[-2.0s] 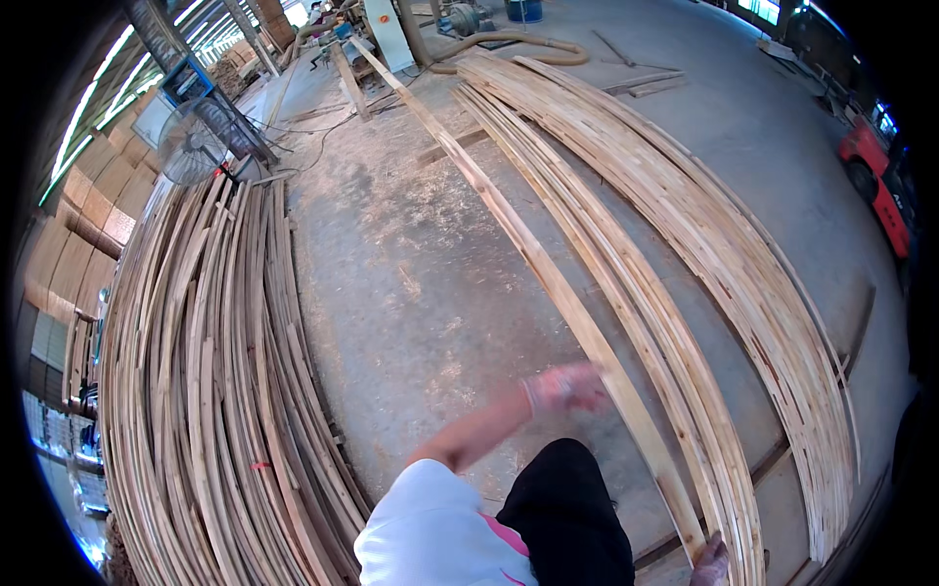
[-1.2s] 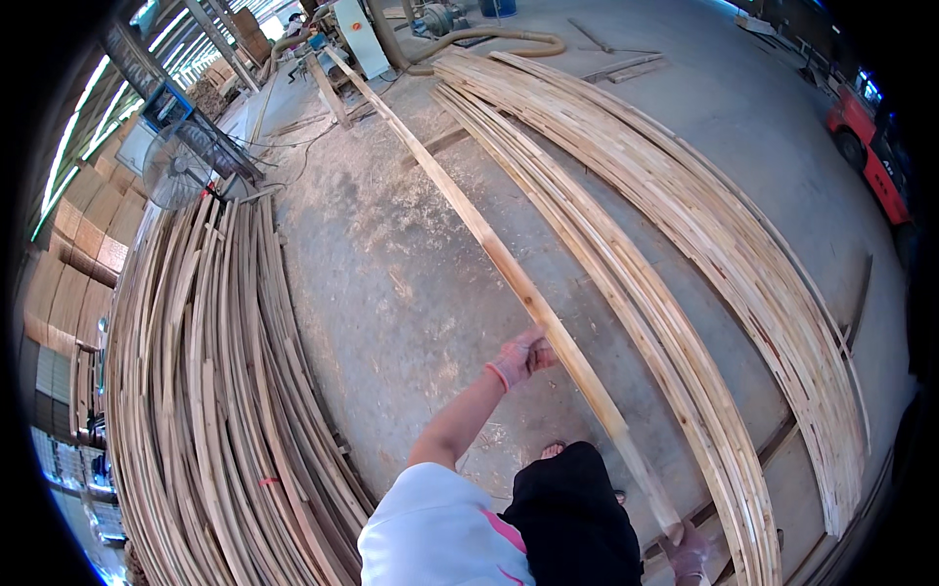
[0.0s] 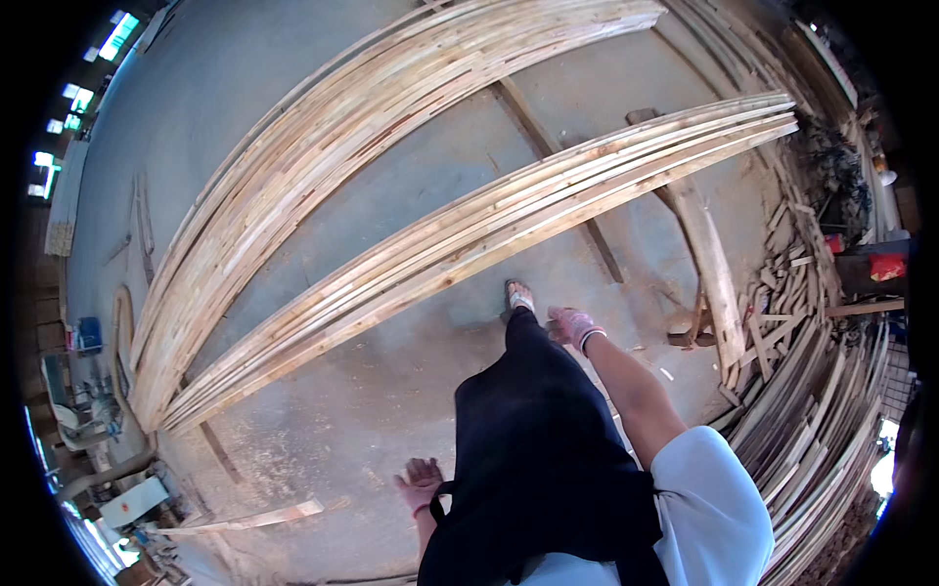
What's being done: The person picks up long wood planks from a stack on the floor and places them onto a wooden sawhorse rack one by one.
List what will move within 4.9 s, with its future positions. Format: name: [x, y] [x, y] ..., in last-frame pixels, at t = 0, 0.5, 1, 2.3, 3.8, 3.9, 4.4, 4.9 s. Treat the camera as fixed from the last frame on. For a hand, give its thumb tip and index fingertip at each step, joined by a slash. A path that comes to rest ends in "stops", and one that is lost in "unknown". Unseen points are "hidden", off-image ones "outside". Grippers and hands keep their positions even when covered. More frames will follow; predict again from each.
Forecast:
long pale wood plank: [469, 268] [469, 268] [413, 282] [389, 515] [377, 541] [375, 547] [384, 560] [332, 577]
left hand: [392, 478]/[406, 463] [401, 484]/[422, 478] [421, 484]/[442, 477] [404, 432]/[418, 414] [440, 452]/[467, 416] [464, 430]/[500, 398] [556, 388]/[563, 365] [341, 497]/[348, 483]
right hand: [551, 310]/[550, 318] [547, 263]/[548, 269] [556, 244]/[552, 249] [730, 342]/[729, 321] [688, 267]/[700, 255] [697, 264]/[703, 247] [686, 286]/[685, 261] [743, 240]/[738, 220]

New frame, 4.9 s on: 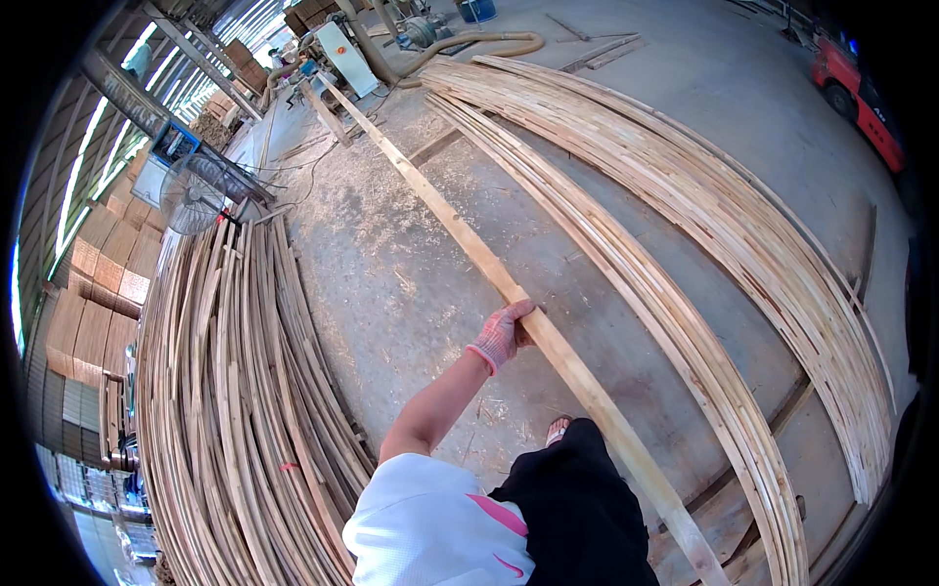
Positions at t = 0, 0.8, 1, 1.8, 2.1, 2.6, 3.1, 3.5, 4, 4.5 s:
long pale wood plank: [521, 302] [569, 366] [580, 370] [548, 343] [517, 306] [373, 123] stops
long pale wood plank: hidden hidden hidden hidden hidden [695, 361] [695, 361] [678, 315] [629, 326] [562, 317]
left hand: [533, 303]/[542, 310] [593, 411]/[607, 422] [582, 377]/[587, 388] [505, 298]/[518, 309] [583, 409]/[587, 423] [498, 352]/[513, 368] [530, 417]/[532, 429] [535, 403]/[538, 416] [604, 334]/[625, 349] [608, 390]/[606, 396]
right hand: outside [635, 434]/[637, 442] [612, 429]/[618, 427] [672, 500]/[665, 500] [618, 449]/[614, 449] [688, 424]/[683, 428] [738, 421]/[728, 425] [727, 436]/[719, 436] [694, 507]/[683, 505] outside

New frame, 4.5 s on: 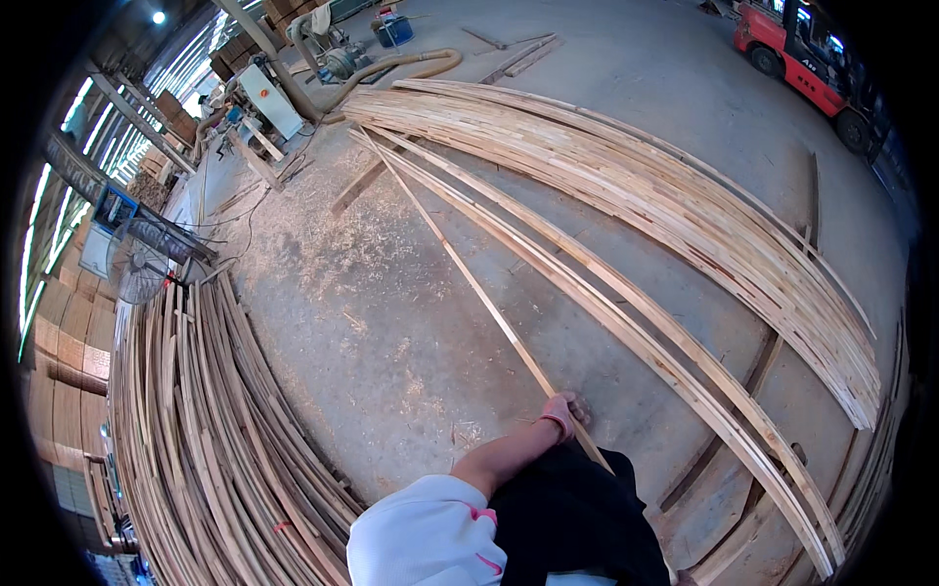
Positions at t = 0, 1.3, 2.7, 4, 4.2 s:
long pale wood plank: [514, 337] [542, 405] [523, 404] [467, 335] [443, 313]
left hand: [576, 394]/[574, 400] [590, 430]/[589, 433] [560, 419]/[568, 422] [471, 318]/[478, 318] [424, 281]/[435, 284]
right hand: [674, 578]/[680, 580] [698, 560]/[705, 546] [712, 528]/[716, 520] [760, 535]/[775, 522] [725, 501]/[726, 505]

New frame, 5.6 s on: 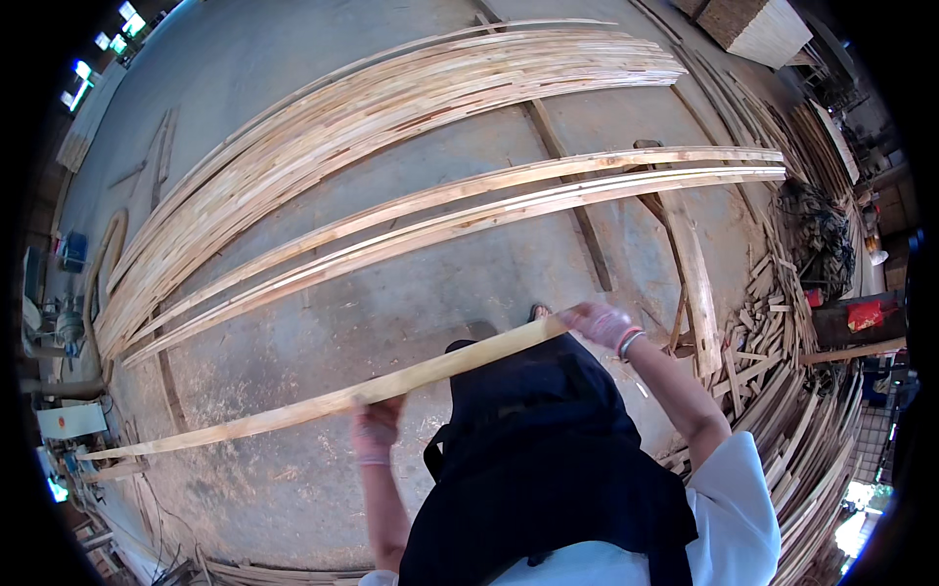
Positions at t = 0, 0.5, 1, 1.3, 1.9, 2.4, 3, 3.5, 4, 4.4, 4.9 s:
long pale wood plank: [359, 394] [254, 411] [103, 458] [103, 458] [103, 458] [103, 458] [103, 458] hidden hidden hidden hidden
long pale wood plank: [440, 237] [440, 237] [440, 237] [440, 237] [415, 236] [393, 291] [351, 372] [363, 395] [366, 404] [367, 413] [355, 413]
left hand: [353, 398]/[373, 382] [387, 380]/[404, 381] [402, 394]/[420, 386] [450, 391]/[465, 388] [441, 372]/[454, 382] [391, 345]/[410, 331] [411, 356]/[432, 344] [420, 376]/[443, 355] [431, 377]/[449, 352] [523, 323]/[540, 317] [462, 352]/[473, 344]
right hand: [562, 314]/[575, 317] [467, 343]/[471, 340] [504, 241]/[513, 246] [522, 222]/[527, 210] [533, 227]/[530, 219] [638, 274]/[637, 257] [686, 306]/[682, 298] [667, 297]/[668, 288] [651, 294]/[653, 282] [571, 329]/[555, 307] [683, 244]/[690, 240]

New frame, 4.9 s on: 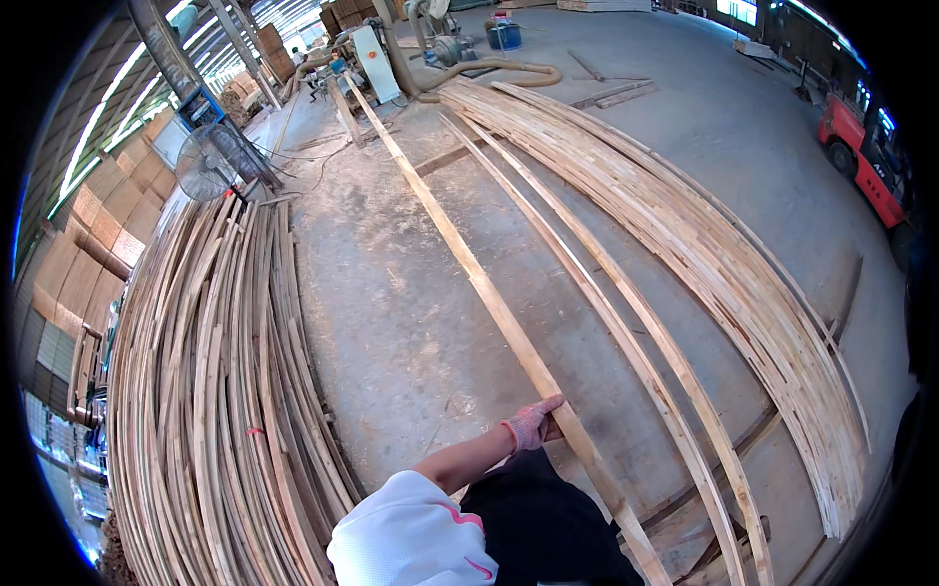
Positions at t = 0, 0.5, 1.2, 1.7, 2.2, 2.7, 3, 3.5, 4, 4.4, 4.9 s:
long pale wood plank: [502, 315] [507, 293] [498, 261] [527, 324] [532, 351] [494, 278] [438, 221] [374, 97] stops
long pale wood plank: hidden hidden hidden hidden [649, 373] [649, 373] [649, 373] [649, 373] [642, 346] [585, 343] [522, 305]
left hand: [562, 397]/[569, 406] [529, 314]/[537, 323] [484, 248]/[502, 255] [545, 373]/[551, 384] [478, 275]/[493, 287] [546, 370]/[549, 381] [486, 346]/[494, 352] [495, 406]/[494, 415] [518, 391]/[516, 399] [545, 374]/[549, 382] [563, 367]/[560, 378]
right hand: [679, 584]/outside outside [631, 411]/[633, 426] [583, 385]/[594, 385] [619, 464]/[623, 477] [583, 396]/[587, 394] [643, 427]/[642, 431] [680, 450]/[688, 442] [671, 457]/[673, 454] [625, 504]/[634, 502] outside

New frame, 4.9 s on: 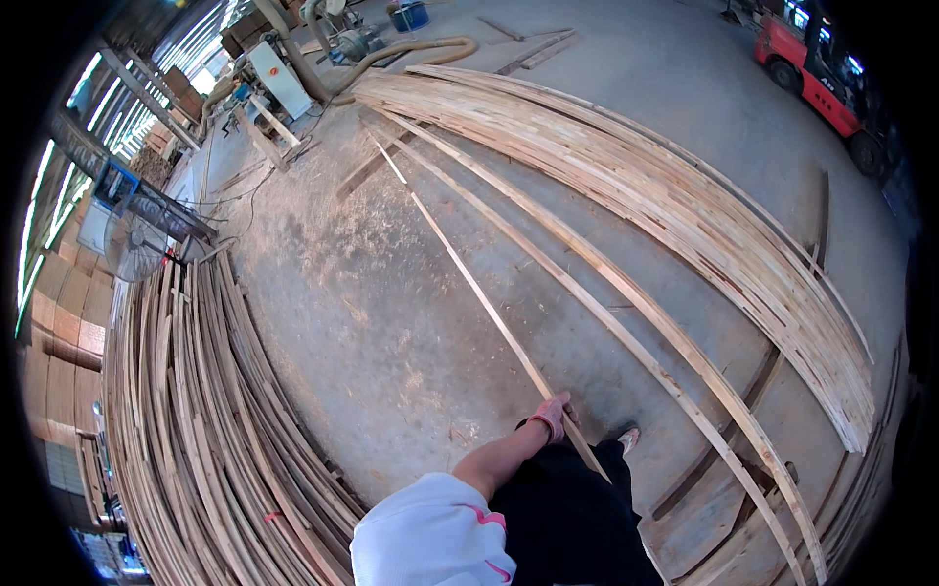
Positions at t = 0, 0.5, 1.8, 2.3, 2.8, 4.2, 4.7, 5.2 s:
long pale wood plank: [511, 340] [487, 329] [480, 364] [492, 382] [485, 376] [496, 372] [491, 328] [496, 352]
left hand: [569, 391]/[569, 404] [568, 402]/[567, 408] [581, 449]/[578, 463] [614, 484]/[620, 490] [614, 491]/[623, 491] [575, 453]/[582, 442] [466, 313]/[477, 312] [594, 456]/[604, 461]
right hand: outside/[675, 583] [670, 576]/[678, 571] [667, 558]/[674, 556] [631, 517]/[637, 499] [743, 578]/[744, 584] [761, 584]/outside [743, 543]/[742, 543] [637, 472]/[642, 462]

